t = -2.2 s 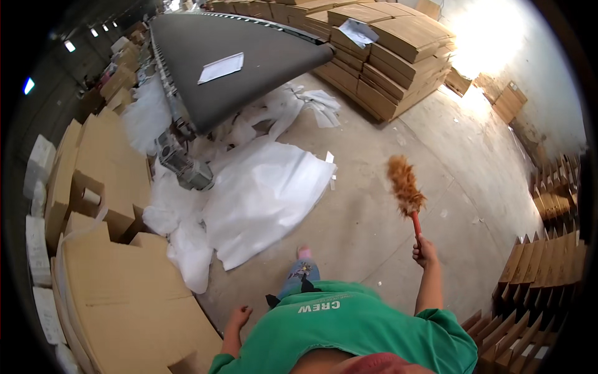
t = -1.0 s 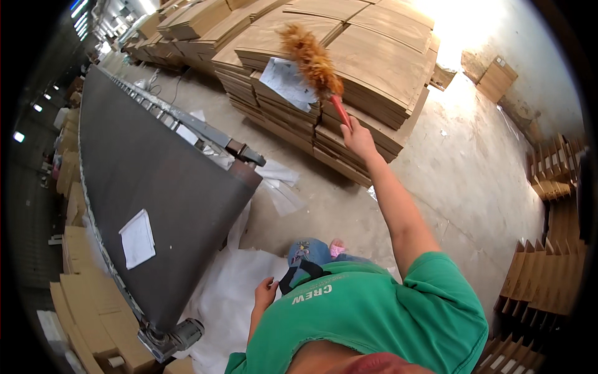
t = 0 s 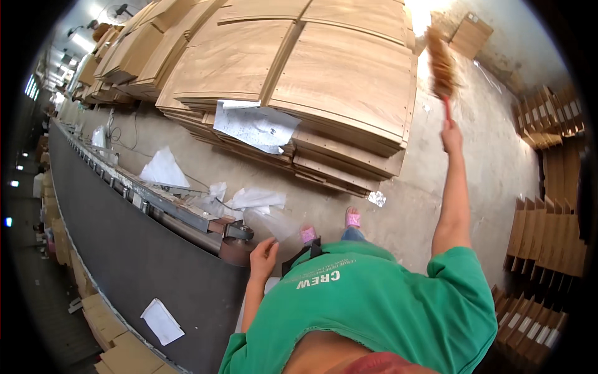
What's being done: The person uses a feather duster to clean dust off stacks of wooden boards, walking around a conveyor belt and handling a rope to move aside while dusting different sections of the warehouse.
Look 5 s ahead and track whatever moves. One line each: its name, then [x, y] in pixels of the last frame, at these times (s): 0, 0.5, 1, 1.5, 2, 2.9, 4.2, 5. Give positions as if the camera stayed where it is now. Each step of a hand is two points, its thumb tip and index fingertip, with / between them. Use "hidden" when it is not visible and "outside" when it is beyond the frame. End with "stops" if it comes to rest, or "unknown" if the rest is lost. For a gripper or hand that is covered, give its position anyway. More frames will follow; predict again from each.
brown feather duster with red handle: [443, 79] [412, 128] [440, 74] [425, 104] [391, 300] [490, 225] [429, 67] [455, 21]
left hand: [275, 246]/[272, 240] [286, 199]/[284, 192] [310, 211]/[305, 204] [331, 282]/[325, 276] [352, 332]/[345, 330] [382, 301]/[372, 300] [417, 124]/[408, 121] [423, 68]/[413, 64]
right hand: [445, 119]/[446, 122] [428, 211]/[433, 204] [441, 112]/[441, 114] [433, 148]/[433, 142] [438, 300]/[434, 290] [493, 247]/[493, 251] [468, 67]/[469, 65] [462, 36]/[464, 43]

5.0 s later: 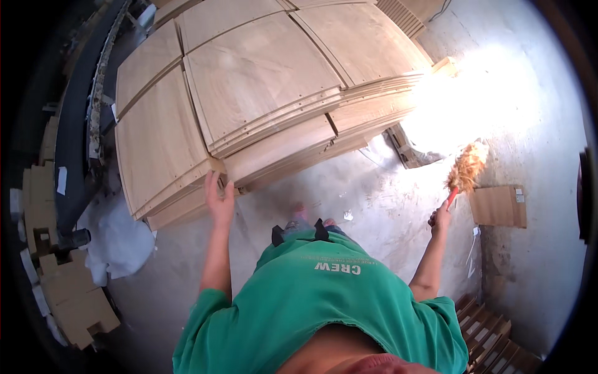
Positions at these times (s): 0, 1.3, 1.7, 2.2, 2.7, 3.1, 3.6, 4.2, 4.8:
brown feather duster with red handle: [463, 176] [373, 73] [313, 23] [440, 40] [378, 32] [237, 20] [411, 10] [156, 131] [336, 14]
left hand: [230, 187]/[218, 175] [263, 127]/[254, 116] [267, 105]/[256, 98] [259, 102]/[245, 97] [268, 96]/[251, 90] [268, 91]/[257, 84] [266, 94]/[254, 87] [269, 97]/[256, 89] [231, 309]/[225, 310]
right hand: [446, 200]/[437, 209] [425, 143]/[431, 148] [369, 77]/[376, 82] [434, 51]/[432, 62] [418, 83]/[425, 90] [301, 41]/[311, 41] [400, 14]/[404, 10] [209, 100]/[206, 95] [311, 44]/[317, 46]

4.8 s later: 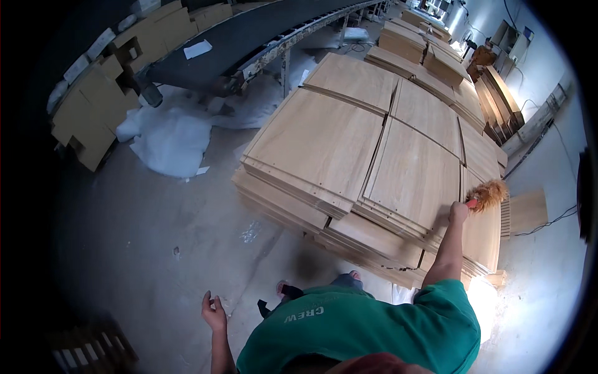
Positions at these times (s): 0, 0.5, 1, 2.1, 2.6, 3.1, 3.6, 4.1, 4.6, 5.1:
brown feather duster with red handle: [483, 197] [192, 167] [392, 100] [329, 74] [373, 74] [324, 64] [323, 78] [360, 17] [290, 60] [312, 61]
left hand: [216, 296]/[208, 291] [211, 256]/[205, 247] [167, 267]/[164, 265] [197, 118]/[200, 116] [239, 93]/[242, 91] [294, 77]/[299, 73] [309, 83]/[312, 85] [283, 75]/[285, 76] [263, 72]/[264, 73] [270, 74]/[272, 75]
right hand: [454, 200]/[454, 204] [260, 187]/[261, 175] [371, 118]/[377, 127] [305, 98]/[312, 106] [344, 94]/[352, 100] [296, 94]/[306, 93] [281, 97]/[287, 102] [329, 62]/[330, 70] [279, 82]/[284, 82] [292, 83]/[300, 85]

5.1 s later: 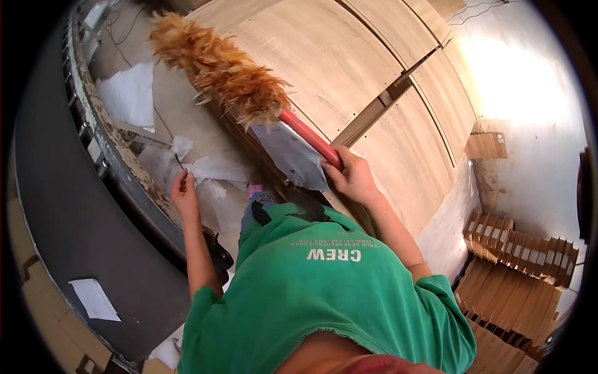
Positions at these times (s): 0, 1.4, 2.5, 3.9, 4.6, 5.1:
brown feather duster with red handle: [245, 90] outside outside outside outside [139, 102]
left hand: [189, 174]/[186, 169] [162, 123]/[158, 121] [141, 104]/[138, 105] [143, 28]/[144, 29] outside outside
right hand: [328, 167]/[332, 154] [413, 31]/[412, 35] outside/[276, 3] [267, 0]/[262, 5] [221, 6]/[220, 17] [118, 93]/[116, 101]

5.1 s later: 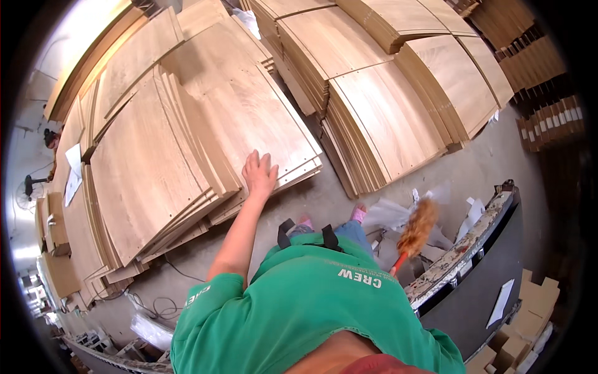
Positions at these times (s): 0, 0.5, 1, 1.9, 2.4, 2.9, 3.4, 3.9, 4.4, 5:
brown feather duster with red handle: [414, 237] [457, 204] [332, 57] [325, 14] [429, 207] hidden hidden hidden [352, 176] [356, 61]
left hand: [275, 167]/[267, 155] [276, 170]/[267, 155] [276, 161]/[261, 149] [274, 167]/[259, 153] [307, 192]/[304, 173] [239, 242]/[236, 241] [273, 288]/[275, 292] [241, 254]/[238, 255] [251, 240]/[252, 239] [275, 179]/[269, 169]
right hand: [394, 266]/[391, 271] [418, 244]/[409, 247] [359, 123]/[359, 124] [334, 48]/[337, 48] [385, 215]/[390, 214] [255, 151]/[260, 144] [251, 160]/[255, 153] [284, 159]/[288, 152] [387, 202]/[388, 201] [364, 117]/[370, 112]

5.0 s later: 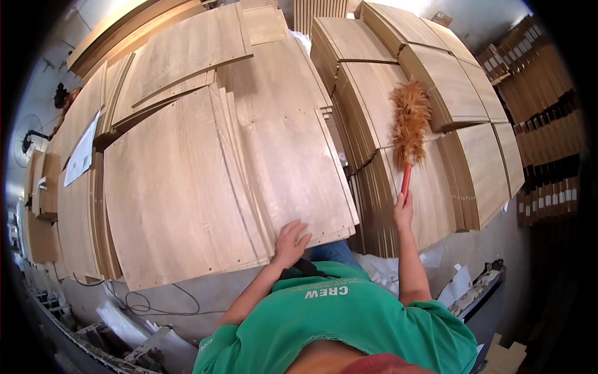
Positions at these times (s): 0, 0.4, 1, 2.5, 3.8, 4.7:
brown feather duster with red handle: [409, 137] [381, 54] [356, 29] [318, 166] [307, 194] [311, 175]
left hand: [308, 237]/[305, 225] [309, 201]/[299, 190] [308, 205]/[298, 191] [256, 287]/[255, 285] [239, 311]/[237, 309] [257, 316]/[254, 314]
right hand: [401, 193]/[405, 189] [384, 92]/[386, 92] [357, 52]/[357, 56] [359, 244]/[360, 234] [338, 259]/[345, 242] [347, 244]/[352, 239]

